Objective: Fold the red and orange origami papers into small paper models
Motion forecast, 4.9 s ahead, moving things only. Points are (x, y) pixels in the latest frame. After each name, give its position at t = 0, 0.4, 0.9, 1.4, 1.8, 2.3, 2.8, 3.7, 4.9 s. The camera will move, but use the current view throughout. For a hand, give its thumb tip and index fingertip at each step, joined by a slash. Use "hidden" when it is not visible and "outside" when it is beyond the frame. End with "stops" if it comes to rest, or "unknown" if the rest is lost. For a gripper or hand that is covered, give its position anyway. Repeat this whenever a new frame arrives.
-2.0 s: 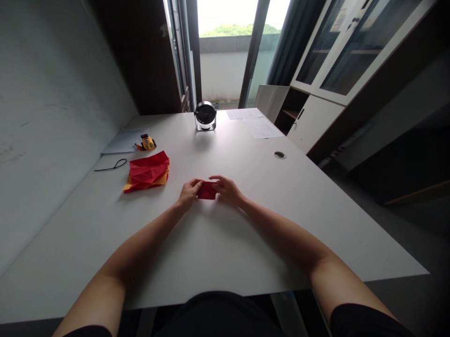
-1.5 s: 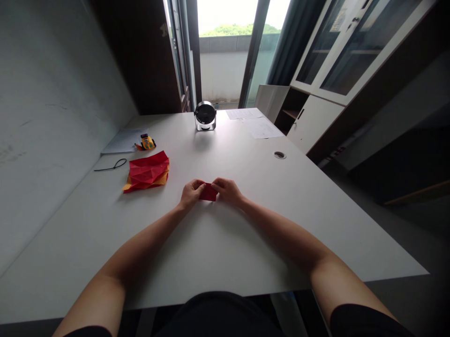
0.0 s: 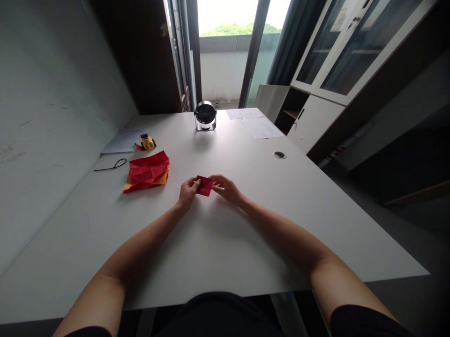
right hand: (212, 187)/(209, 180) (210, 193)/(205, 188) (211, 187)/(209, 186) (214, 183)/(212, 184) (214, 181)/(213, 183) (214, 182)/(213, 183) (214, 182)/(212, 184) (214, 183)/(212, 183) (214, 183)/(216, 187)

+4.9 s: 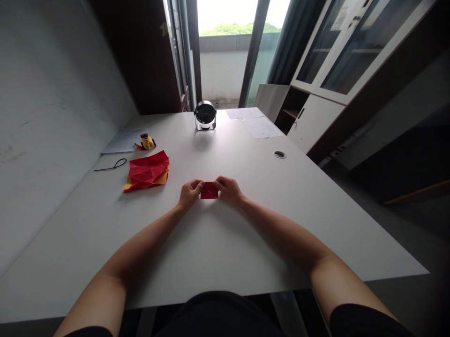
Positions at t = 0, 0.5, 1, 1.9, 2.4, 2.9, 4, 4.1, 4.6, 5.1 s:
small folded red origami paper: (210, 190) (212, 191) (215, 185) (213, 184) (207, 190) (208, 190) (216, 193) (215, 193) (210, 184) (209, 180)

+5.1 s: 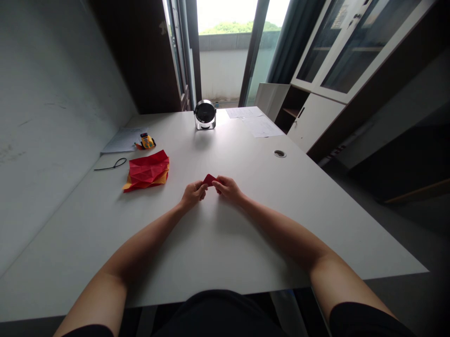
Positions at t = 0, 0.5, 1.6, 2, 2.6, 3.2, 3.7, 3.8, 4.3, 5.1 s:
small folded red origami paper: (209, 180) (209, 183) (209, 188) (210, 186) (210, 183) (210, 186) (210, 189) (209, 189) (207, 187) (207, 184)
left hand: (208, 184)/(207, 191) (208, 185)/(209, 186) (207, 183)/(207, 187) (205, 183)/(208, 186) (204, 183)/(207, 185) (205, 182)/(208, 184) (207, 185)/(207, 183) (206, 185)/(206, 182) (203, 184)/(203, 179) (206, 184)/(207, 183)
right hand: (213, 182)/(217, 188) (211, 188)/(214, 192) (215, 180)/(225, 188) (214, 184)/(214, 191) (214, 184)/(212, 184) (215, 181)/(213, 181) (215, 183)/(213, 186) (214, 185)/(213, 186) (209, 190)/(207, 183) (210, 188)/(209, 187)

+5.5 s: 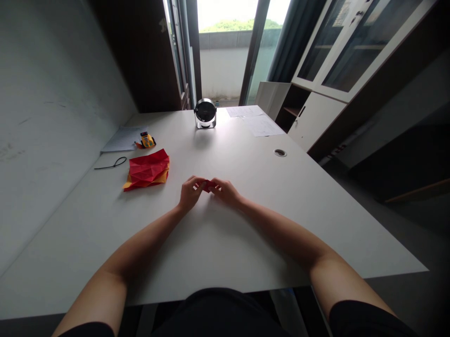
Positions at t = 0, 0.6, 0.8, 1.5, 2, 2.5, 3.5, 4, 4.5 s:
left hand: (206, 183)/(207, 183) (207, 185)/(209, 185) (205, 184)/(207, 184) (201, 179)/(201, 180) (199, 177)/(198, 179) (192, 174)/(190, 176) (207, 184)/(206, 185) (207, 183)/(204, 189) (199, 177)/(198, 188)
right hand: (211, 189)/(209, 188) (212, 185)/(212, 187) (214, 184)/(213, 186) (214, 187)/(212, 184) (212, 190)/(211, 190) (213, 188)/(214, 189) (210, 186)/(212, 187) (208, 192)/(212, 193) (209, 191)/(216, 193)

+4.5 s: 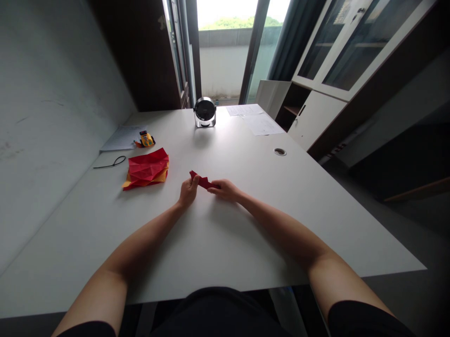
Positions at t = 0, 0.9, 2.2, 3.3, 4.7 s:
small folded red origami paper: (203, 183) (203, 182) (202, 182) (255, 155) (261, 151)
left hand: (198, 176)/(198, 187) (191, 172)/(192, 185) (199, 176)/(196, 190) (197, 177)/(197, 186) (162, 167)/(155, 159)
right hand: (208, 190)/(216, 192) (212, 182)/(214, 189) (212, 184)/(215, 189) (261, 158)/(261, 160) (259, 159)/(257, 158)

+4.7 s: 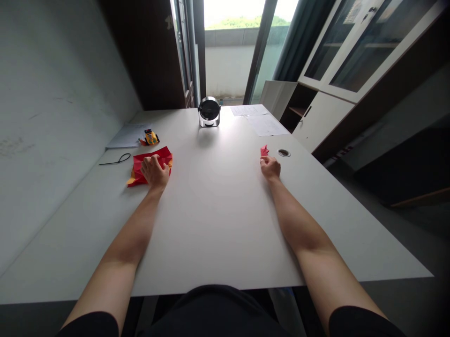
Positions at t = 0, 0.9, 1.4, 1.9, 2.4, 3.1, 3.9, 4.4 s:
creased red paper sheet: (152, 166) (198, 167) (210, 178) stops
left hand: (166, 165)/(159, 157) (203, 180)/(208, 178) (217, 190)/(222, 186) (198, 181)/(201, 169) (197, 178)/(198, 177) (195, 172)/(195, 171) (210, 189)/(214, 180) (208, 186)/(208, 175)
right hand: (263, 160)/(261, 159) (242, 164)/(239, 165) (220, 181)/(219, 172) (219, 186)/(218, 171) (223, 180)/(221, 177) (226, 173)/(224, 169) (219, 182)/(213, 175) (221, 181)/(217, 172)

